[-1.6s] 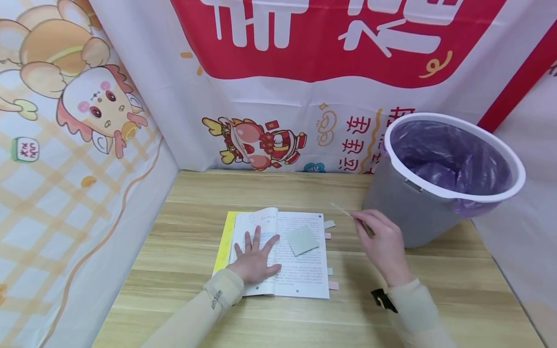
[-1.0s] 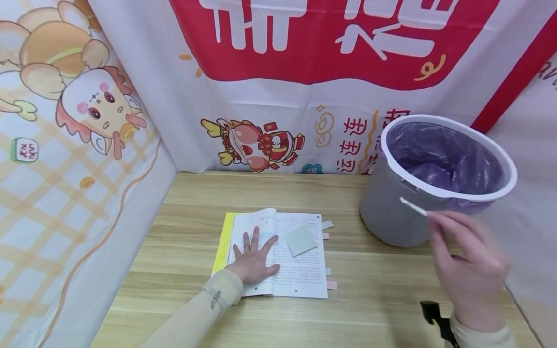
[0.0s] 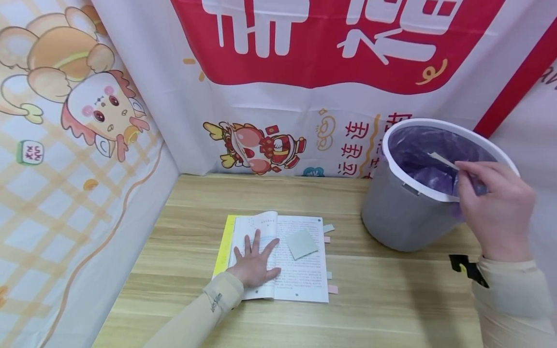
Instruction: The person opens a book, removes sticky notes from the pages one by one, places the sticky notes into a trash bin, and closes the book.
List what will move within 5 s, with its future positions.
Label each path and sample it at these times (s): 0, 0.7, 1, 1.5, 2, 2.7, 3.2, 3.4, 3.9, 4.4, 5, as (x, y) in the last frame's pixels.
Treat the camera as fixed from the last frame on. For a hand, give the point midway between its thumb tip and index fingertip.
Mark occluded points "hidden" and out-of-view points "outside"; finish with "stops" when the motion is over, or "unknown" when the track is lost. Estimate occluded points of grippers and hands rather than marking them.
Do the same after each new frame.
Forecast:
square pale green sticky note: (303, 245) (303, 245) (303, 245) (303, 245) (303, 245) (300, 243) (298, 242) (299, 240) (298, 238) (303, 230) (321, 213)
right hand: (456, 165) (441, 177) (441, 178) (429, 185) (317, 243) (292, 250) (296, 245) (298, 243) (301, 241) (305, 232) (321, 220)

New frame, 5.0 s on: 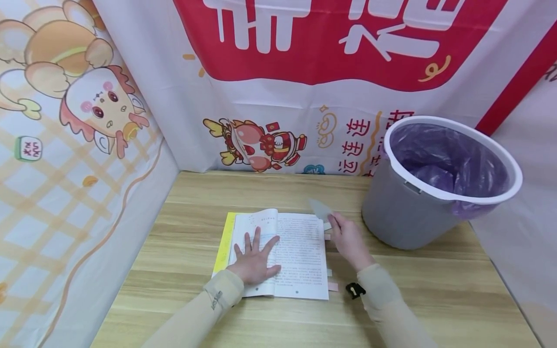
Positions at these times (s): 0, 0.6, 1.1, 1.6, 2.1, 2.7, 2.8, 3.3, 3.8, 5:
square pale green sticky note: (322, 211) (354, 205) (426, 180) (441, 168) (436, 165) (429, 168) (428, 168) (426, 170) (422, 172) hidden
right hand: (322, 218) (361, 210) (432, 187) (447, 176) (441, 170) (433, 174) (432, 174) (430, 176) (426, 178) (433, 173)

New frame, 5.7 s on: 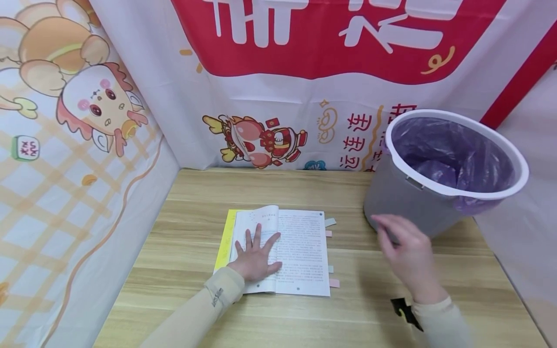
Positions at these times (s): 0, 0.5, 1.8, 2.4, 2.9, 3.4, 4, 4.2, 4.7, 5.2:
right hand: (372, 222) (332, 255) (318, 287) (317, 279) (313, 266) (302, 264) (279, 263) (266, 269) (255, 275) (262, 278)

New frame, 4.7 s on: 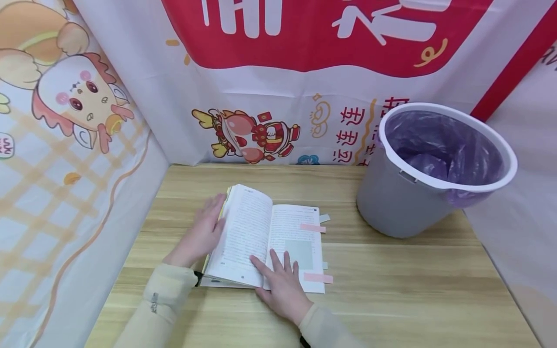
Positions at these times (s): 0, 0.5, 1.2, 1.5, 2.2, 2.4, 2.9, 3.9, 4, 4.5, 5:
square pale green sticky note: (299, 254) (299, 254) (299, 254) (299, 254) (301, 257) (299, 257) (298, 258) (301, 248) (303, 247) (311, 241) (316, 238)
left hand: (225, 209) (255, 233) (270, 247) (274, 250) unknown
right hand: (249, 273) (256, 275) (280, 273) (288, 271) (305, 260) (297, 263) (296, 259) (306, 254) (307, 251) (313, 241) (319, 238)

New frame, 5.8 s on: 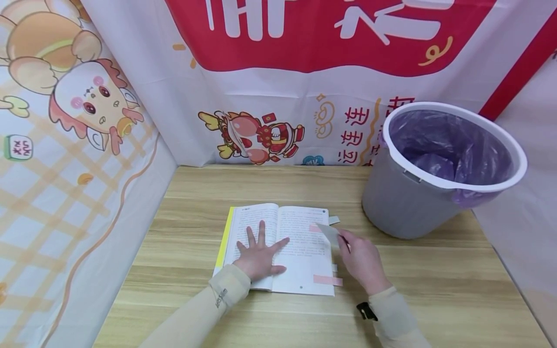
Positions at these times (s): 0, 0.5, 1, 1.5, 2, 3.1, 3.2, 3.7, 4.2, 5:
square pale green sticky note: (330, 234) (338, 233) (345, 226) (353, 226) (356, 220) (440, 141) (439, 144) hidden hidden hidden
right hand: (333, 234) (342, 235) (351, 233) (358, 233) (361, 227) (454, 143) (451, 145) (443, 149) (446, 177) (387, 227)

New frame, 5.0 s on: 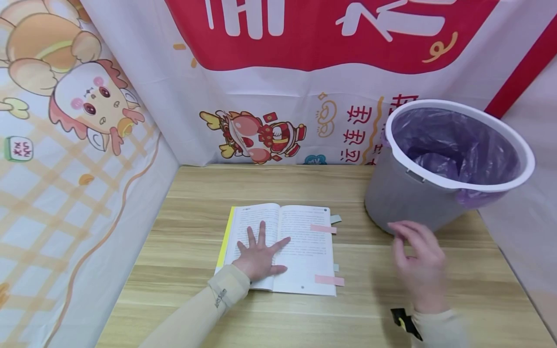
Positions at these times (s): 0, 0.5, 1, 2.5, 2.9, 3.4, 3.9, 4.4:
right hand: (390, 228) (344, 259) (328, 278) (326, 280) stops

